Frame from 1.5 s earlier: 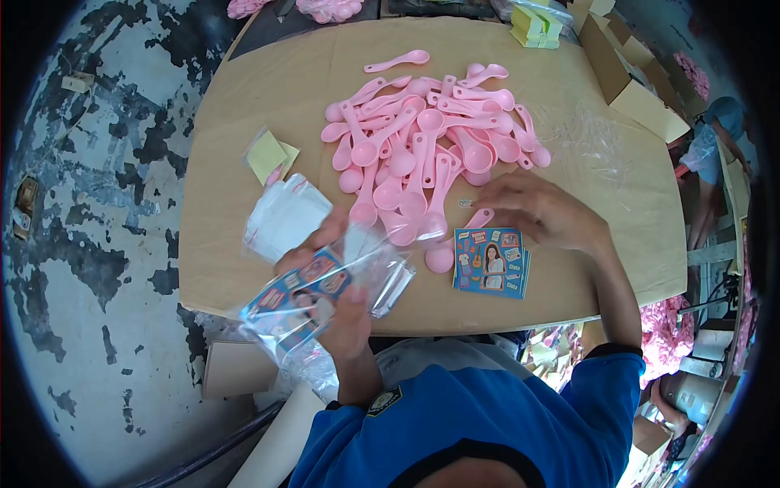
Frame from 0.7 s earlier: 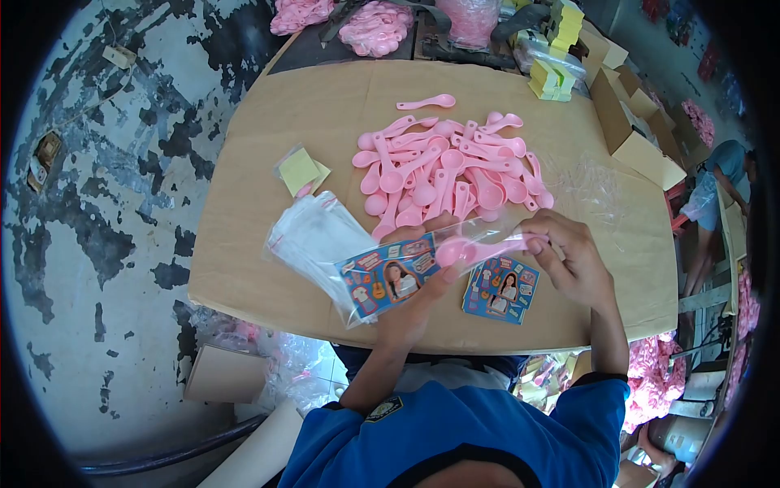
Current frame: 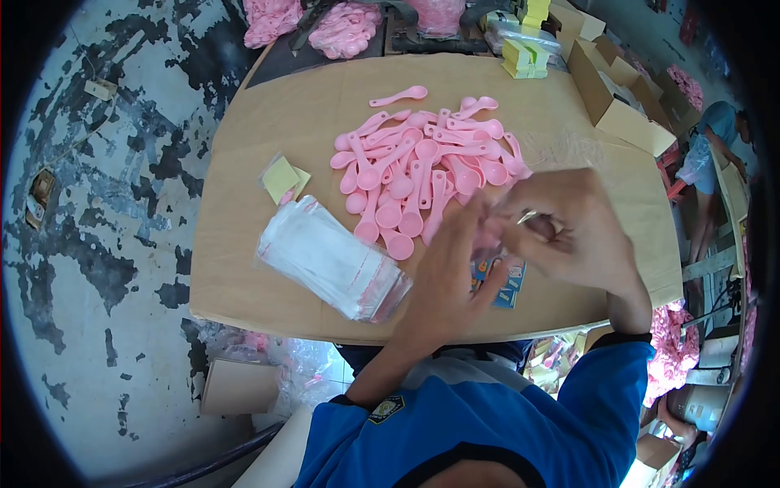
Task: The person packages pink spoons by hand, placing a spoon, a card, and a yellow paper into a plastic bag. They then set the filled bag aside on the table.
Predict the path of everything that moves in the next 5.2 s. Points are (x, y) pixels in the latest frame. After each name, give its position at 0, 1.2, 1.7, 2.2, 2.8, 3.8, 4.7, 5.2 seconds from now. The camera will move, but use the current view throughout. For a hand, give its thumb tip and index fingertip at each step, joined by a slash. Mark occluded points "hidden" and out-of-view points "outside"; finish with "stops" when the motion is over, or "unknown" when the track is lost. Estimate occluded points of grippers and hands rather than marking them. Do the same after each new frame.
clear plastic bag: (490, 242) (463, 302) (470, 288) (465, 270) (465, 274) (478, 290) (395, 205) (271, 157)
blue picture card with yellow back: (487, 262) (458, 324) (468, 309) (465, 290) (463, 286) (478, 299) (397, 216) (267, 156)
pink plastic spoon: (490, 229) hidden (462, 269) (458, 252) (461, 249) (472, 257) (337, 186) (285, 161)
left hand: (502, 268)/(475, 198) (466, 259)/(469, 233) (453, 234)/(464, 223) (443, 224)/(453, 209) (444, 233)/(452, 220) (448, 259)/(464, 253) (331, 292)/(315, 269) (347, 299)/(338, 280)
right hand: (508, 226)/(507, 221) (486, 245)/(491, 232) (619, 181)/(615, 184) (482, 243)/(473, 229) (477, 241)/(468, 229) (516, 250)/(503, 246) (390, 196)/(380, 184) (355, 241)/(369, 237)

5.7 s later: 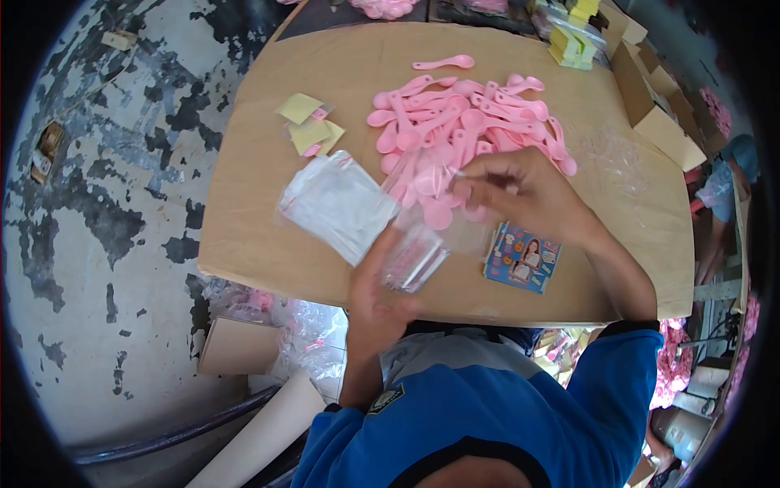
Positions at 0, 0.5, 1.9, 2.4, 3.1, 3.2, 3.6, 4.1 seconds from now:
clear plastic bag: (433, 195) (464, 210) (472, 213) (494, 233) (345, 269) (345, 268) (333, 255) (430, 228)
blue picture card with yellow back: (523, 259) (518, 239) (516, 228) (493, 237) (332, 280) (333, 275) (333, 259) (397, 238)
pink plastic spoon: hidden hidden hidden hidden hidden hidden (496, 182) (491, 229)
left hand: (428, 284)/(420, 231) (481, 213)/(471, 188) (495, 217)/(495, 195) (487, 227)/(490, 197) (404, 271)/(355, 219) (403, 269)/(355, 222) (396, 254)/(346, 202) (441, 248)/(419, 188)
right hand: (463, 192)/(455, 192) (545, 240)/(546, 229) (528, 236)/(520, 231) (518, 229)/(515, 231) (473, 159)/(447, 144) (469, 148)/(444, 135) (499, 199)/(499, 191) (508, 253)/(496, 216)

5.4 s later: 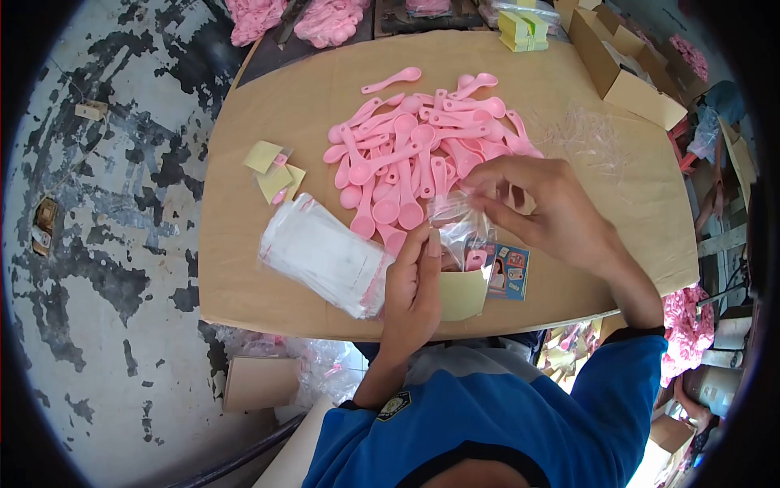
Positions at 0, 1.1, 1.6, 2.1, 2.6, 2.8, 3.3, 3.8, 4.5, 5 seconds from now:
clear plastic bag: (463, 262) (457, 266) (465, 250) (457, 265) (477, 272) (481, 282) (489, 291) (430, 259) (271, 168) (271, 168)
blue picture card with yellow back: (461, 295) (459, 287) (465, 272) (456, 278) (477, 279) (482, 289) (489, 300) (435, 267) (270, 169) (270, 169)
pink plastic spoon: (475, 260) (470, 251) (474, 228) (470, 235) (481, 238) (491, 248) (496, 251) (392, 207) (271, 161) (271, 161)
clear plastic bag: hidden hidden hidden hidden hidden hidden hidden (303, 264) (309, 263) (318, 211)
left hand: (435, 240)/(443, 213) (428, 234)/(426, 195) (432, 214)/(431, 184) (428, 228)/(445, 220) (447, 246)/(459, 229) (444, 254)/(466, 247) (465, 268)/(461, 269) (333, 300)/(316, 282) (352, 305)/(339, 287) (369, 331)/(352, 274)
right hand: (488, 212)/(476, 190) (584, 156)/(574, 152) (473, 236)/(466, 214) (475, 233)/(464, 220) (510, 231)/(487, 232) (526, 245)/(505, 249) (529, 252)/(518, 253) (399, 242)/(397, 241) (355, 240)/(362, 231) (393, 212)/(393, 211)

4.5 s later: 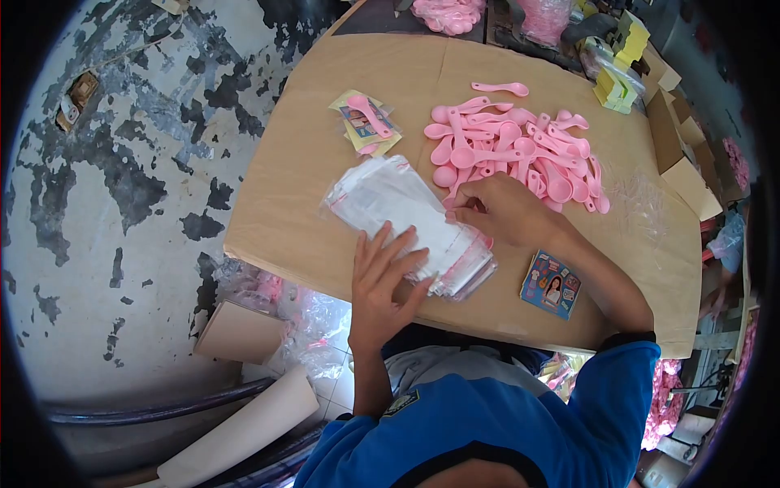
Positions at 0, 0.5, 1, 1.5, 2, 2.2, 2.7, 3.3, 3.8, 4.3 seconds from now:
clear plastic bag: (412, 222) (480, 172) (488, 231) (505, 224) (540, 245) (542, 261) (533, 297) (400, 262) (471, 264) (587, 230)
blue picture card with yellow back: (551, 284) (551, 284) (547, 288) (566, 235) (546, 255) (535, 270) (496, 305) (379, 266) (436, 261) (552, 218)
pink plastic spoon: hidden hidden hidden hidden hidden hidden hidden (530, 205) (501, 264) (557, 235)
left hand: (428, 279)/(425, 257) (478, 305)/(468, 245) (526, 234)/(520, 209) (528, 223)/(524, 201) (548, 247)/(548, 226) (562, 269)/(561, 245) (559, 314)/(564, 277) (444, 269)/(403, 216) (494, 284)/(468, 208) (556, 295)/(516, 194)
right hand: (455, 216)/(458, 212) (521, 202)/(513, 201) (571, 286)/(576, 270) (591, 245)/(587, 235) (573, 258)/(565, 249) (572, 265)/(562, 259) (546, 300)/(539, 281) (557, 214)/(548, 194) (537, 291)/(521, 270) (602, 235)/(601, 228)

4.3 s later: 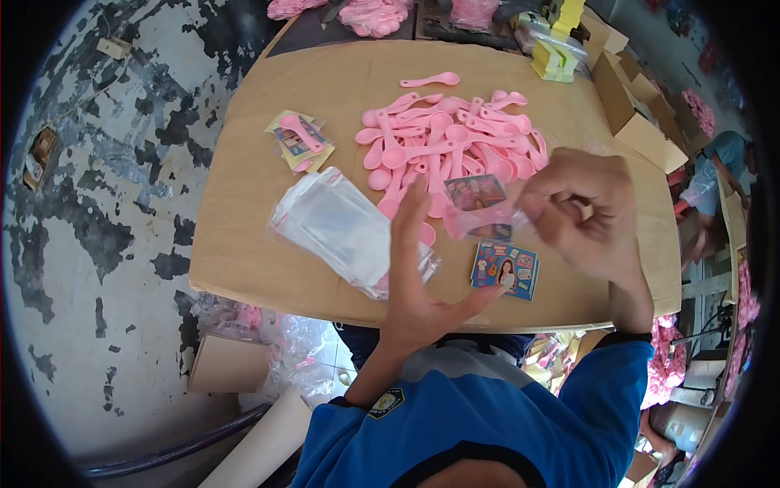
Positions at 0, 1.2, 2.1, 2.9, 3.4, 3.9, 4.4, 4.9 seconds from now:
clear plastic bag: (483, 210) (468, 289) (483, 258) (488, 265) (497, 272) (501, 280) (500, 290) (450, 281)
blue picture card with yellow back: (478, 201) (477, 303) (490, 272) (493, 270) (502, 272) (506, 282) (504, 294) (452, 287)
pink plastic spoon: (475, 220) hidden (492, 235) (488, 230) (494, 229) (503, 240) (498, 252) (409, 248)
left hand: (496, 280)/(427, 186) (475, 247)/(475, 226) (477, 216)/(481, 202) (479, 223)/(483, 217) (487, 232)/(491, 217) (482, 249)/(500, 234) (486, 268)/(486, 270) (408, 290)/(387, 274)
right hand: (528, 209)/(526, 203) (496, 230)/(494, 218) (513, 240)/(503, 219) (512, 229)/(500, 222) (516, 228)/(503, 222) (541, 245)/(531, 247) (540, 253)/(531, 258) (442, 252)/(438, 242)

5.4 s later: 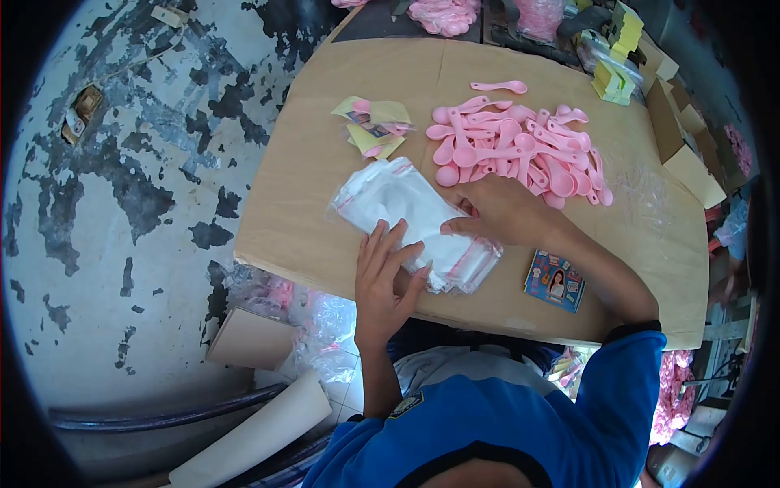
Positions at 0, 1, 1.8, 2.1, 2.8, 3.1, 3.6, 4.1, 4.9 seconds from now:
clear plastic bag: (417, 223) (495, 231) (478, 227) (484, 238) (464, 264) (457, 274) (468, 288) (394, 276) (392, 255)
blue picture card with yellow back: (555, 281) (550, 280) (545, 260) (540, 262) (489, 269) (481, 274) (452, 296) (364, 288) (366, 266)
left hand: (427, 271)/(419, 249) (503, 235)/(501, 206) (529, 240)/(525, 216) (523, 247)/(523, 224) (484, 251)/(511, 226) (467, 259)/(477, 222) (517, 297)/(507, 258) (445, 287)/(409, 250) (432, 254)/(391, 222)
right hand: (454, 226)/(462, 212) (570, 265)/(573, 252) (561, 261)/(558, 257) (552, 269)/(551, 262) (515, 277)/(506, 271) (508, 273)/(493, 265) (493, 282)/(484, 264) (513, 241)/(501, 236) (519, 183)/(513, 173)

